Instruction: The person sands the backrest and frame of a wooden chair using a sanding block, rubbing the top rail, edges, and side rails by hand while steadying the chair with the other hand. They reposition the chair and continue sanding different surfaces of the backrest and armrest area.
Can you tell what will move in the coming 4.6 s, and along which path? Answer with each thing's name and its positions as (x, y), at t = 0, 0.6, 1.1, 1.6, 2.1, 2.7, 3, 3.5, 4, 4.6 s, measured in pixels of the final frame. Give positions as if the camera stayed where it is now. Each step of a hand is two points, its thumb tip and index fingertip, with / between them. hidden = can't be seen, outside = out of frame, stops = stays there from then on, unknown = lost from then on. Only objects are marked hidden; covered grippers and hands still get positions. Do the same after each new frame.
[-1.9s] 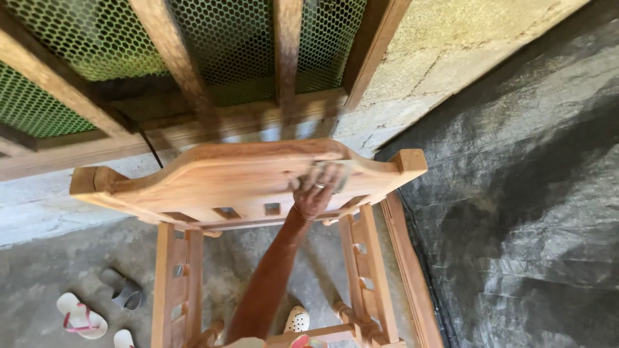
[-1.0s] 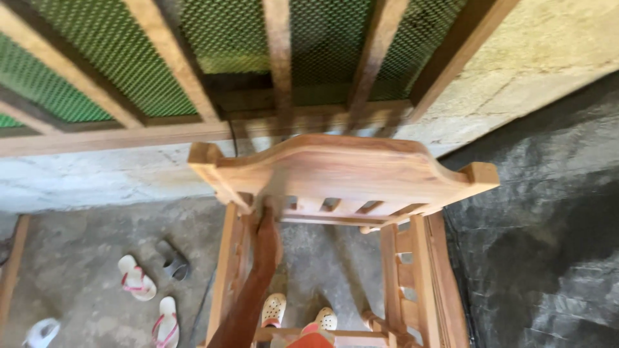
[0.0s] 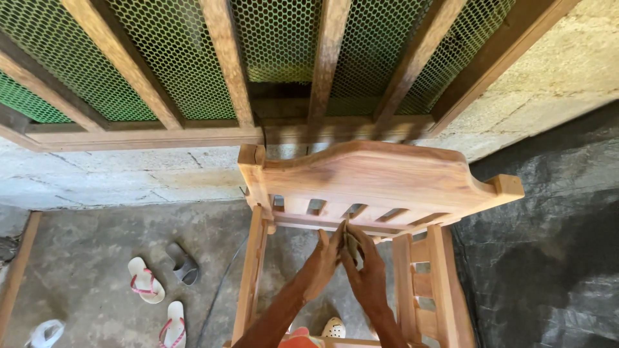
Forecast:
folded grey sandpaper: (351, 244) (347, 237) (328, 232) (352, 222) (478, 194) (470, 194) (434, 185) (454, 192) (445, 189) (472, 203)
left hand: (318, 229)/(347, 222) (331, 242)/(327, 230) (327, 237)/(326, 231) (347, 229)/(343, 217) (323, 162)/(313, 134) (284, 158)/(272, 116) (262, 140)/(256, 122) (250, 138)/(251, 129) (251, 139)/(249, 132) (249, 143)/(247, 137)
right hand: (341, 252)/(351, 225) (356, 245)/(370, 223) (321, 271)/(346, 239) (356, 240)/(358, 226) (472, 193)/(481, 188) (465, 185)/(468, 184) (424, 175)/(421, 180) (459, 186)/(452, 190) (441, 181)/(439, 187) (475, 196)/(464, 207)

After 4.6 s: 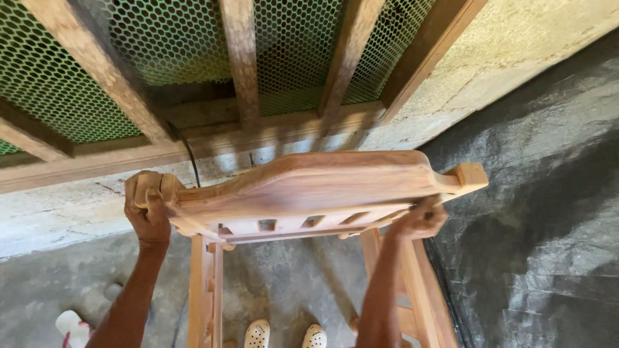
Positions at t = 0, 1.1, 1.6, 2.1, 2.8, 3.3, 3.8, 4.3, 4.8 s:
folded grey sandpaper: (430, 205) (317, 207) (419, 198) (421, 193) (423, 188) (387, 183) (454, 190) (424, 195) (408, 191)
right hand: (432, 196)/(422, 210) (317, 217)/(311, 204) (420, 188)/(414, 199) (413, 185)/(411, 194) (407, 188)/(421, 188) (378, 190)/(398, 187) (448, 200)/(457, 192) (421, 198)/(439, 187) (387, 189)/(416, 182)

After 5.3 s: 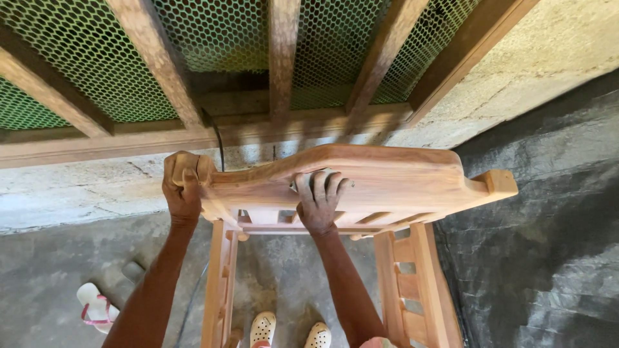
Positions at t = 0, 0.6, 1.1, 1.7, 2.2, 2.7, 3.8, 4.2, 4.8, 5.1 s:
folded grey sandpaper: (320, 182) (401, 190) (378, 190) (299, 183) (322, 187) (336, 195) (282, 204) (286, 212) (387, 241) (339, 215)
left hand: (188, 169)/(189, 161) (183, 174)/(182, 165) (181, 173)/(181, 160) (179, 172)/(177, 159) (174, 175)/(171, 161) (174, 178)/(173, 165) (175, 179)/(176, 166) (176, 179)/(176, 167) (187, 178)/(188, 164) (186, 177)/(189, 167)
right hand: (321, 185)/(309, 170) (381, 184)/(407, 185) (369, 184)/(373, 174) (293, 199)/(280, 180) (320, 198)/(313, 179) (331, 195)/(315, 188) (269, 210)/(254, 203) (268, 217)/(253, 211) (379, 229)/(388, 218) (336, 211)/(354, 206)

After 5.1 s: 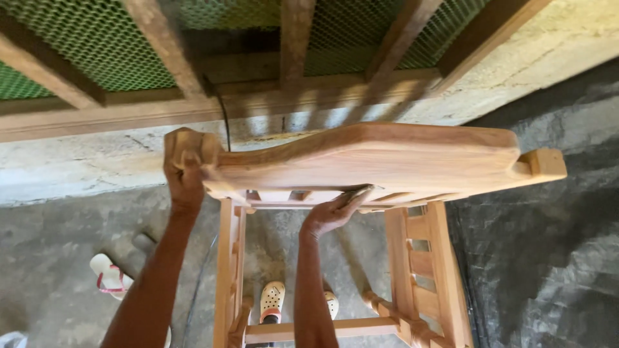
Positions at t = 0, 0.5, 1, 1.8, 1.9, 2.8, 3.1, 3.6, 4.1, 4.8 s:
folded grey sandpaper: (358, 195) (480, 198) (431, 196) (440, 196) (468, 198) (472, 202) (421, 200) (437, 200) (293, 218) (313, 261)
left hand: (190, 152)/(193, 140) (185, 154)/(189, 151) (183, 151)/(189, 146) (186, 158)/(186, 147) (183, 159)/(173, 146) (187, 156)/(193, 149) (184, 156)/(185, 146) (179, 159)/(168, 148) (189, 159)/(189, 147) (315, 258)/(317, 247)
right hand: (353, 191)/(375, 186) (475, 197)/(491, 192) (429, 186)/(455, 185) (438, 195)/(460, 192) (464, 196)/(485, 191) (467, 195)/(487, 192) (420, 198)/(440, 193) (435, 196)/(451, 192) (306, 216)/(303, 209) (332, 259)/(330, 237)

